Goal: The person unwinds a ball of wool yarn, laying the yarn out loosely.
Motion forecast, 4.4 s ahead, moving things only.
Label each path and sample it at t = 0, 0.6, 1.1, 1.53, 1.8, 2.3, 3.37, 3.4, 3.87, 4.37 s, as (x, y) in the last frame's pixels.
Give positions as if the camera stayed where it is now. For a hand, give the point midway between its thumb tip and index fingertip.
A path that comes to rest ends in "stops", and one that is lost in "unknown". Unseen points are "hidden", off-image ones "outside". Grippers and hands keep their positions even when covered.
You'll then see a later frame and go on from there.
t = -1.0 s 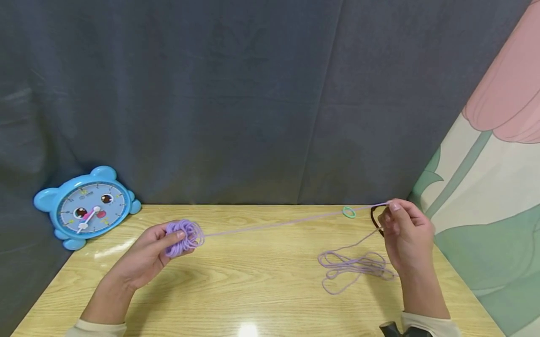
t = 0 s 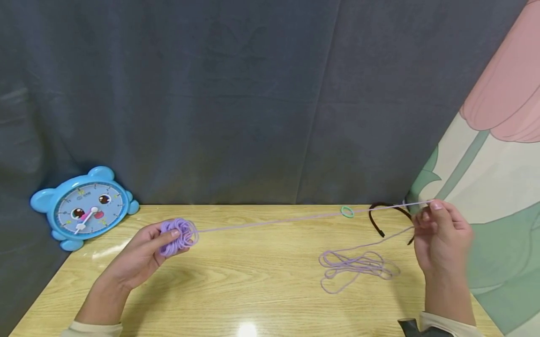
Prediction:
right hand: (437, 204) (461, 208) (437, 213) (410, 207) (366, 209) (292, 217) (214, 239) (214, 240) (229, 239) (251, 234)

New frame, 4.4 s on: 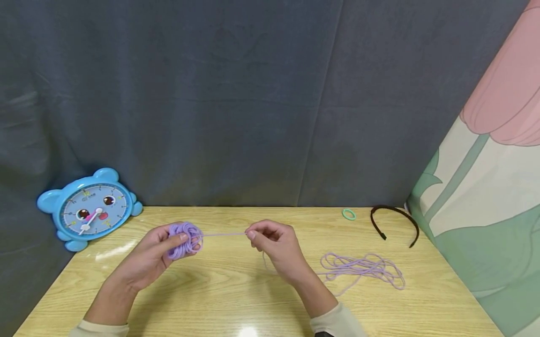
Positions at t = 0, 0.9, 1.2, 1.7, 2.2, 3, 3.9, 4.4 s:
right hand: (253, 235) (292, 229) (302, 227) (322, 223) (350, 213) (394, 204) (439, 203) (463, 207)

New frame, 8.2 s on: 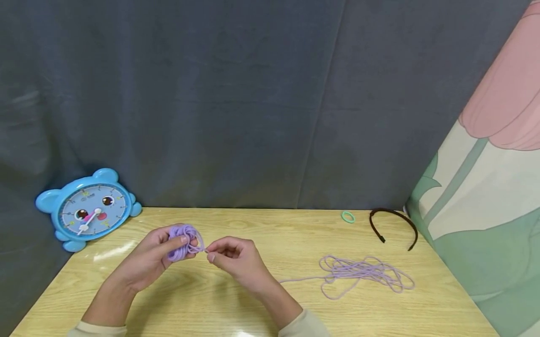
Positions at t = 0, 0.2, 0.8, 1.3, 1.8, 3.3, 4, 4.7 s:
right hand: (214, 254) (221, 251) (247, 243) (269, 238) (292, 227) (348, 206) (377, 203) (397, 205)

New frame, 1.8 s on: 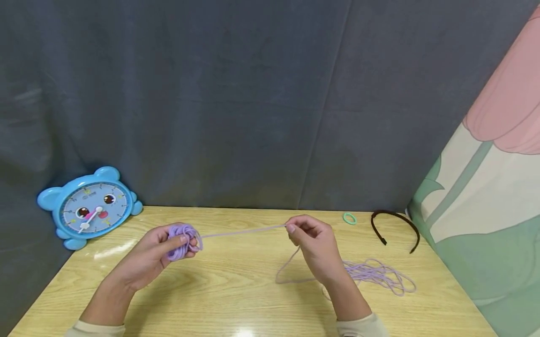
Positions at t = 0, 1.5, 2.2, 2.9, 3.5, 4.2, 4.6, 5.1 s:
right hand: (293, 229) (350, 209) (379, 205) (399, 208) (435, 213) (466, 219) (444, 217) (411, 211)

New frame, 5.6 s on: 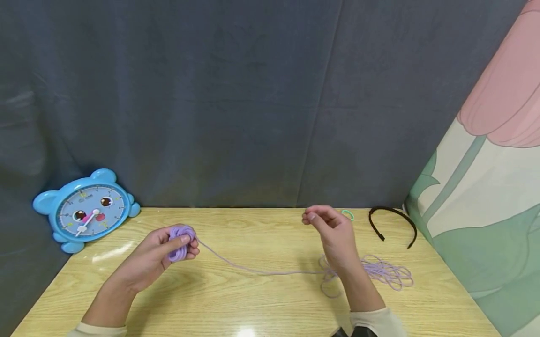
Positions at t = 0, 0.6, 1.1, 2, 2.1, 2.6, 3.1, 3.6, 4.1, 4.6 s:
ball of purple yarn: (181, 242) (182, 244) (184, 245) (184, 244) (186, 245) (194, 248) stops
right hand: (313, 214) (240, 231) (215, 248) (238, 246) (243, 243) (258, 236) (280, 231) (304, 225) (327, 218) (354, 211)

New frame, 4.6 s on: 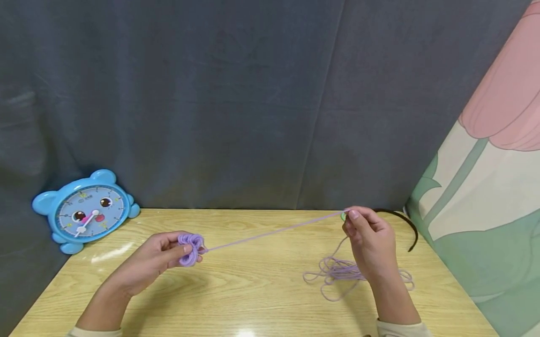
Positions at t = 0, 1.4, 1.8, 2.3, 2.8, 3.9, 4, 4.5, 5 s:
ball of purple yarn: (191, 249) (186, 246) (185, 246) (183, 244) (179, 243) (191, 248) stops
left hand: (203, 246) (200, 243) (198, 243) (195, 240) (193, 239) (203, 245) stops
right hand: (355, 213) (425, 205) (453, 209) (491, 217) (455, 219) (357, 211) (342, 209) (268, 224) (226, 245)

